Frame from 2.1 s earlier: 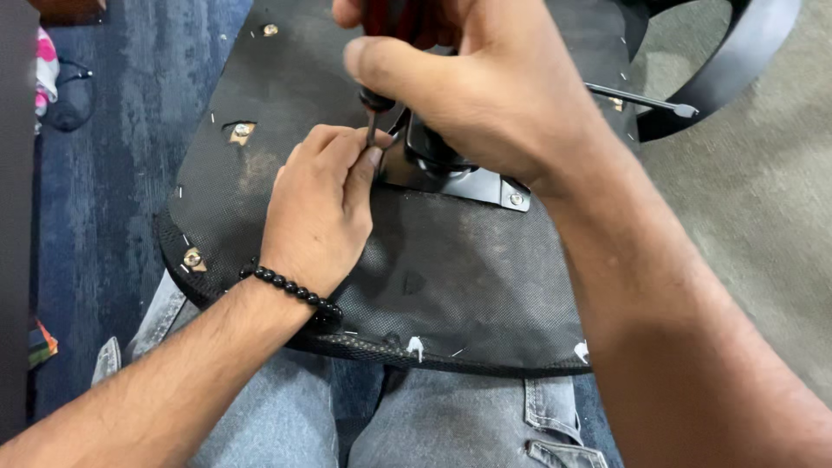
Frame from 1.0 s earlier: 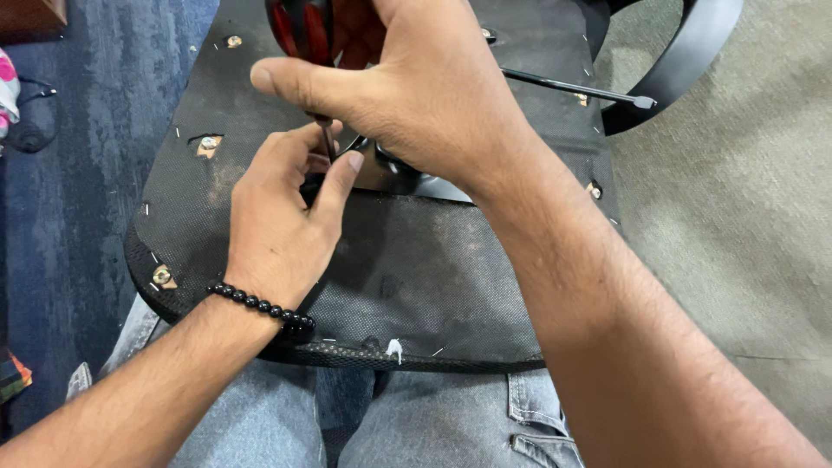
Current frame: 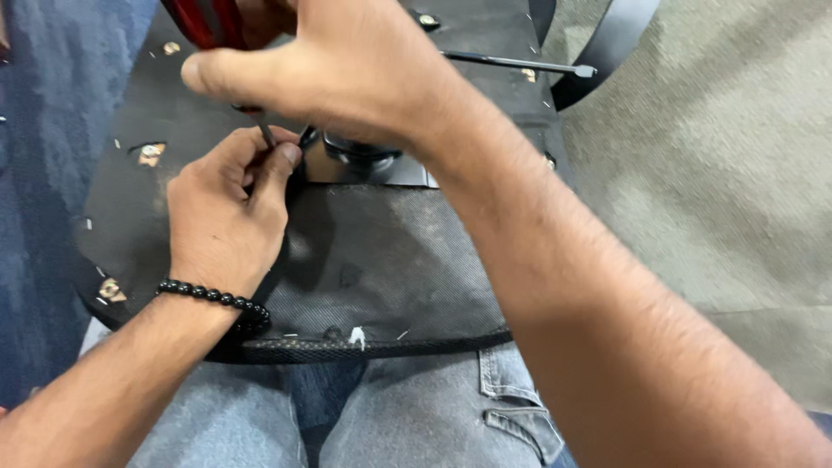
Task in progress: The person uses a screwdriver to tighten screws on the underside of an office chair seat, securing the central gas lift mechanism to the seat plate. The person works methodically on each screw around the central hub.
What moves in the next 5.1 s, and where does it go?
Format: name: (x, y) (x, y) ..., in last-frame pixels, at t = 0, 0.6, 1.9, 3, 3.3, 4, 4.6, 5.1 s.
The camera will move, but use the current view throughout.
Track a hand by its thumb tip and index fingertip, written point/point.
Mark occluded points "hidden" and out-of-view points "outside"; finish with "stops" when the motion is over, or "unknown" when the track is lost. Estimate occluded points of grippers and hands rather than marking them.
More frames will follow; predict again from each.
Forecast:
red and black screwdriver: (231, 62) (269, 62) (263, 58) (263, 58) (254, 65) (261, 71) stops
right hand: (213, 81)/(242, 43) (194, 24)/(251, 38) (253, 12)/(278, 38) (223, 50)/(273, 55) (217, 38)/(244, 34) (278, 59)/(286, 46) (258, 30)/(258, 43) (195, 2)/(247, 13)

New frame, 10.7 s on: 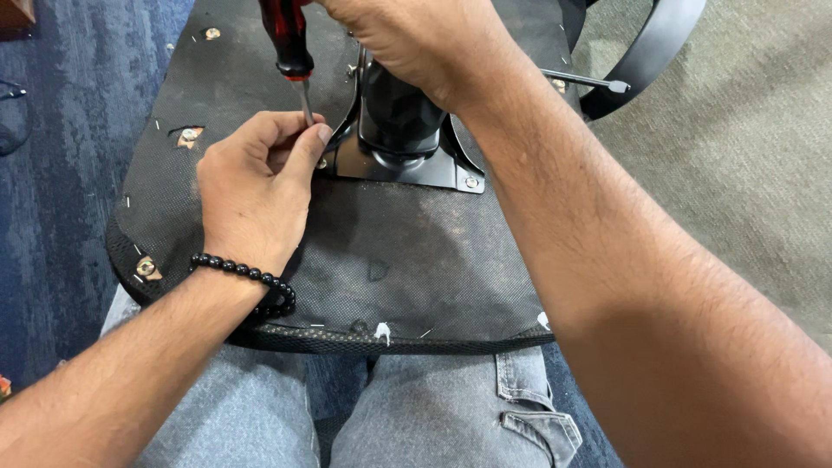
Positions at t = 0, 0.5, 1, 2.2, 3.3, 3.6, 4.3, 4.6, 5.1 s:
red and black screwdriver: hidden (285, 57) (275, 65) (307, 62) (331, 233) (371, 235) (417, 278) (417, 271) (413, 263)
left hand: (320, 133)/(317, 129) (319, 133)/(310, 137) (325, 133)/(296, 148) (326, 132)/(318, 133) (340, 181)/(324, 121) (325, 181)/(300, 143) (300, 182)/(291, 147) (299, 185)/(302, 136) (303, 184)/(312, 158)

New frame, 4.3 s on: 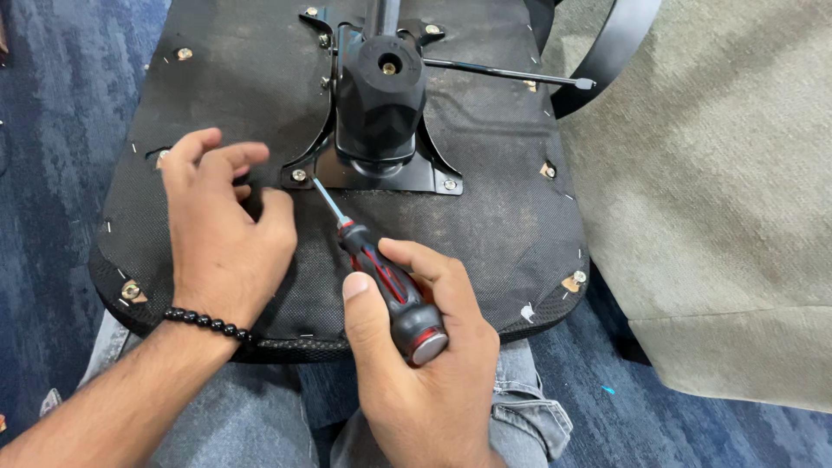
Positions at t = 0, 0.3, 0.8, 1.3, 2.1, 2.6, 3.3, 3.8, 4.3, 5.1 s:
red and black screwdriver: (381, 273) (380, 266) (374, 259) (376, 246) (362, 209) (289, 78) (311, 85) (294, 103) (389, 150) (551, 209)
left hand: (267, 194)/(257, 161) (267, 197)/(266, 150) (271, 195)/(277, 170) (283, 210)/(295, 155) (306, 196)/(289, 168) (304, 178)/(288, 168) (300, 177)/(299, 169) (300, 182)/(303, 166) (319, 187)/(290, 141) (190, 120)/(196, 166)
right hand: (356, 289)/(383, 254) (359, 279)/(388, 245) (355, 264)/(380, 236) (352, 245)/(379, 217) (320, 188)/(352, 178) (272, 112)/(281, 80) (236, 104)/(278, 41) (229, 152)/(271, 64) (317, 124)/(338, 157) (515, 185)/(537, 164)

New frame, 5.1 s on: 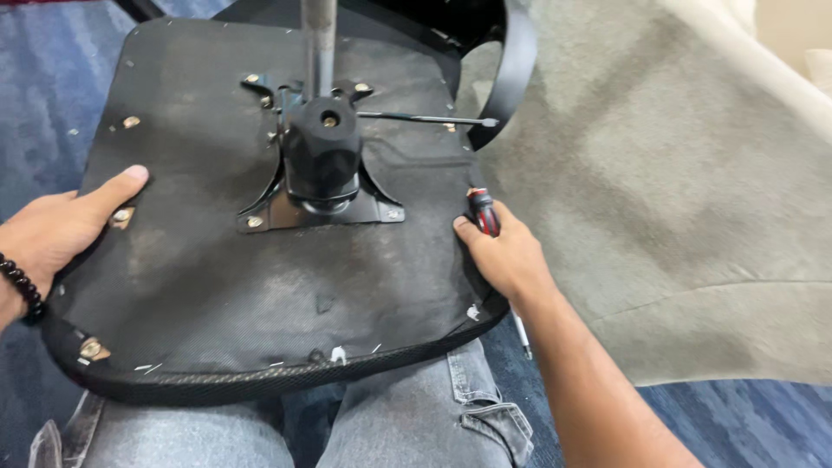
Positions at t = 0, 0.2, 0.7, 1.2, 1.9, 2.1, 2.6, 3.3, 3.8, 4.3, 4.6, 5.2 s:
red and black screwdriver: (494, 241) (500, 246) (507, 255) (514, 269) (514, 273) (489, 263) (382, 233) (361, 265) (359, 263) (360, 261) (350, 266) (350, 267)
black office chair: (320, 182) (327, 184) (324, 183) (325, 187) (324, 187) (317, 184) (317, 180) (293, 176) (299, 181) stops
left hand: (144, 174)/(150, 218) (147, 177)/(148, 222) (156, 175)/(160, 207) (165, 164)/(171, 196) (162, 167)/(115, 182) (164, 171)/(117, 168) (186, 196)/(113, 153) (173, 227)/(149, 195) (151, 213)/(123, 182) (129, 202)/(128, 198) (105, 196)/(92, 187) (93, 194)/(93, 179)
right hand: (460, 221)/(479, 200) (466, 225)/(485, 201) (471, 235)/(492, 217) (476, 248)/(495, 250) (479, 255)/(502, 269) (454, 234)/(486, 214) (355, 227)/(357, 197) (335, 258)/(336, 239) (334, 257)/(333, 239) (334, 256)/(332, 235) (322, 267)/(317, 241) (324, 265)/(317, 241)

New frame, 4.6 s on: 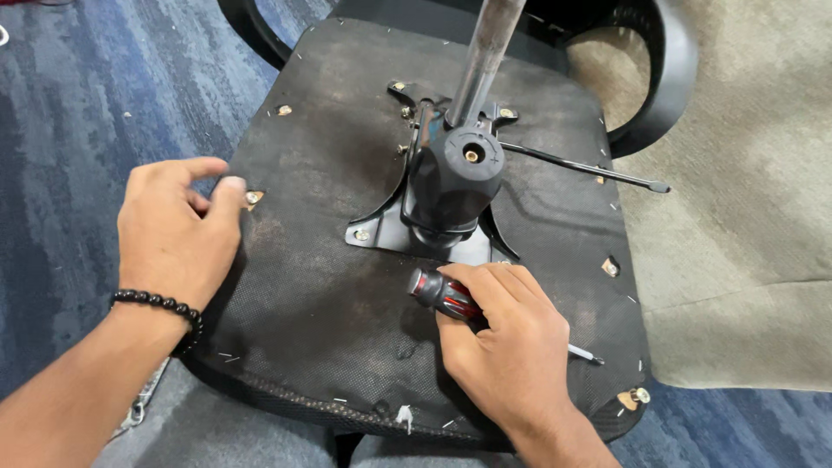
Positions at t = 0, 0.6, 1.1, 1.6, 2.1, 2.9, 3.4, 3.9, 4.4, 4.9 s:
red and black screwdriver: (478, 308) (476, 307) (475, 303) (476, 305) (469, 256) (437, 333) (368, 304) (356, 304) (368, 291) (360, 292)
left hand: (232, 189)/(219, 176) (222, 186)/(220, 168) (245, 197)/(253, 184) (255, 201)/(252, 172) (321, 248)/(283, 189) (399, 252)/(388, 182) (378, 248)/(375, 201) (362, 219)/(346, 231) (382, 227)/(366, 272) (388, 227)/(372, 284)
right hand: (446, 303)/(447, 275) (446, 299)/(444, 273) (447, 299)/(448, 272) (445, 301)/(439, 268) (383, 255)/(425, 207) (412, 372)/(433, 313) (381, 305)/(342, 320) (363, 282)/(333, 297) (394, 259)/(350, 288) (384, 240)/(327, 286)

